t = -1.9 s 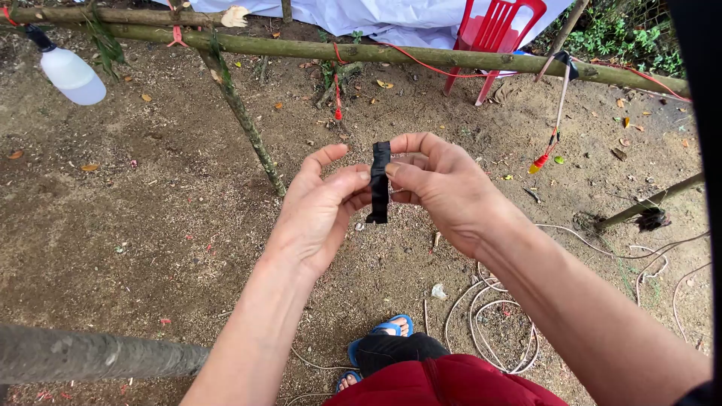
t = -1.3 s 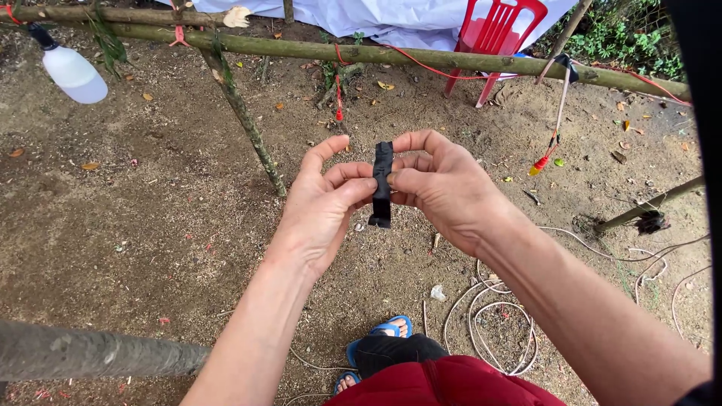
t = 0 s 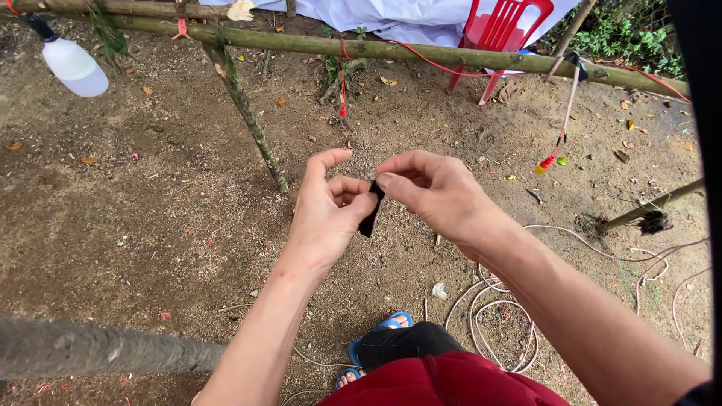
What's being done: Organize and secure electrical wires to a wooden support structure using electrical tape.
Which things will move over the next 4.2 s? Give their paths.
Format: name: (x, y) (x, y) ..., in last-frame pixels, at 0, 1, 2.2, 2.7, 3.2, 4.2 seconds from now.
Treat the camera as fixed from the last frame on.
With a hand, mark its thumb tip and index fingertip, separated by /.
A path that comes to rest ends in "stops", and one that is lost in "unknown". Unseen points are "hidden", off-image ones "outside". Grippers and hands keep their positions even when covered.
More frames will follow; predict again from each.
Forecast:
strip of black electrical tape: (371, 208) (418, 88) (344, 58) (285, 59) (325, 61) (342, 60)
left hand: (383, 195)/(350, 157) (424, 78)/(411, 49) (337, 73)/(328, 67) (281, 80)/(275, 82) (314, 79)/(310, 82) (329, 62)/(329, 66)
right hand: (381, 183)/(380, 173) (429, 75)/(426, 75) (361, 40)/(358, 42) (295, 34)/(293, 38) (340, 42)/(339, 43) (359, 53)/(361, 57)

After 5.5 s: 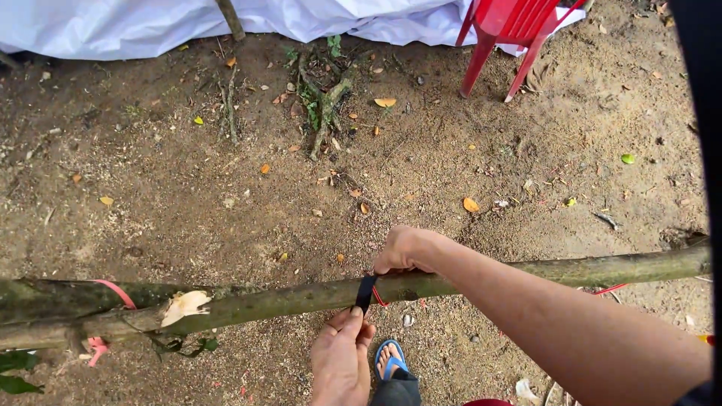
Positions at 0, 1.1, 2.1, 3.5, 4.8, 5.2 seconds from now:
strip of black electrical tape: (365, 292) (368, 290) (369, 281) stops
left hand: (357, 311)/(351, 313) (365, 304)/(359, 302) (366, 301)/(347, 296) (370, 295)/(355, 288) (372, 292)/(350, 294) (369, 302)/(363, 297)
right hand: (380, 274)/(386, 267) (358, 266)/(380, 277) (370, 293)/(376, 272) (365, 297)/(373, 270) stops

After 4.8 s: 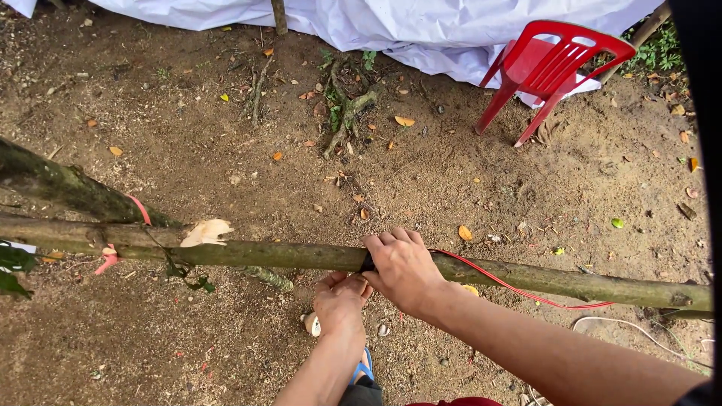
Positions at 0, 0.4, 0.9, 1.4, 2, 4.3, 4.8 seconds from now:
strip of black electrical tape: (368, 262) (364, 264) (367, 261) (372, 263) (373, 256) (343, 253) (331, 244)
left hand: (365, 276)/(344, 274) (362, 282)/(357, 277) (371, 271)/(363, 266) (375, 247)/(363, 260) (386, 239)/(380, 254) (327, 274)/(333, 261) (331, 259)/(326, 254)
right hand: (362, 276)/(370, 250) (360, 278)/(369, 253) (364, 275)/(369, 238) (371, 283)/(371, 237) (381, 286)/(370, 225) unknown

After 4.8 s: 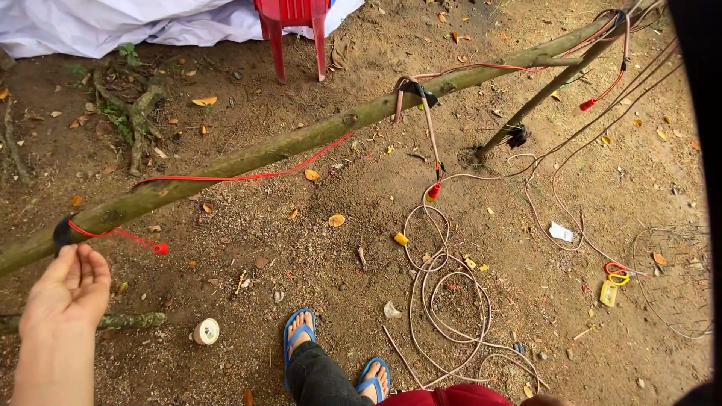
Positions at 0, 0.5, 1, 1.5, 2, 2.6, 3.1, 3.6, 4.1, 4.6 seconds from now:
strip of black electrical tape: (63, 235) (60, 235) (101, 232) (110, 225) (113, 229) (108, 229) (105, 231) (108, 232) (107, 232) (96, 231)
left hand: (71, 248)/(68, 247) (76, 246)/(68, 246) (107, 248)/(99, 257) (107, 247)/(99, 248) (114, 248)/(108, 248) (89, 254)/(86, 260) (72, 242)/(80, 254) (8, 240)/(65, 265) outside/(65, 269) outside/(53, 279)

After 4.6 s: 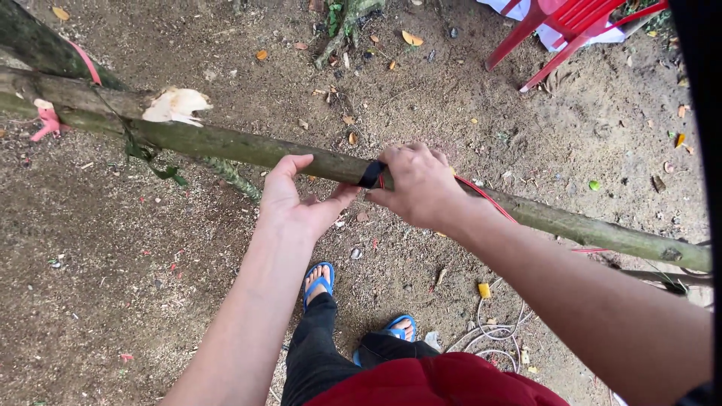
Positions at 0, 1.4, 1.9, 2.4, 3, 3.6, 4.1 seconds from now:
left hand: (313, 149)/(307, 183) (329, 169)/(323, 192) (343, 197)/(333, 204) (340, 196)/(335, 197) (350, 211)/(345, 210) (269, 285)/(275, 276) (447, 289)/(448, 280)
right hand: (369, 195)/(382, 165) (361, 198)/(386, 173) (365, 199)/(390, 176) (363, 195)/(386, 170) (370, 198)/(388, 172) (454, 325)/(463, 305) outside

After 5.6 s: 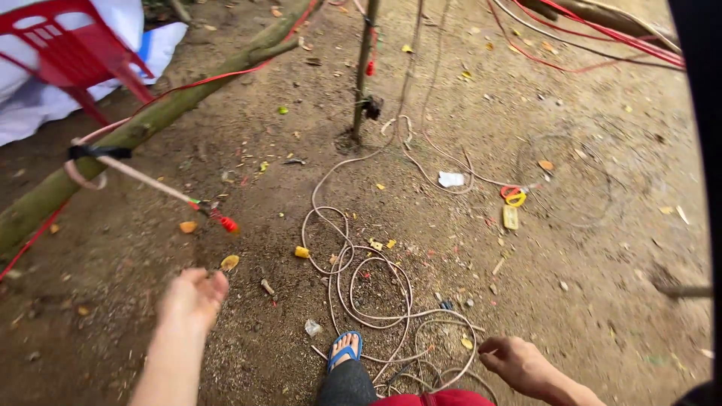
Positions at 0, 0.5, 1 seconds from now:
right hand: (484, 360)/(480, 359) (574, 399)/outside outside

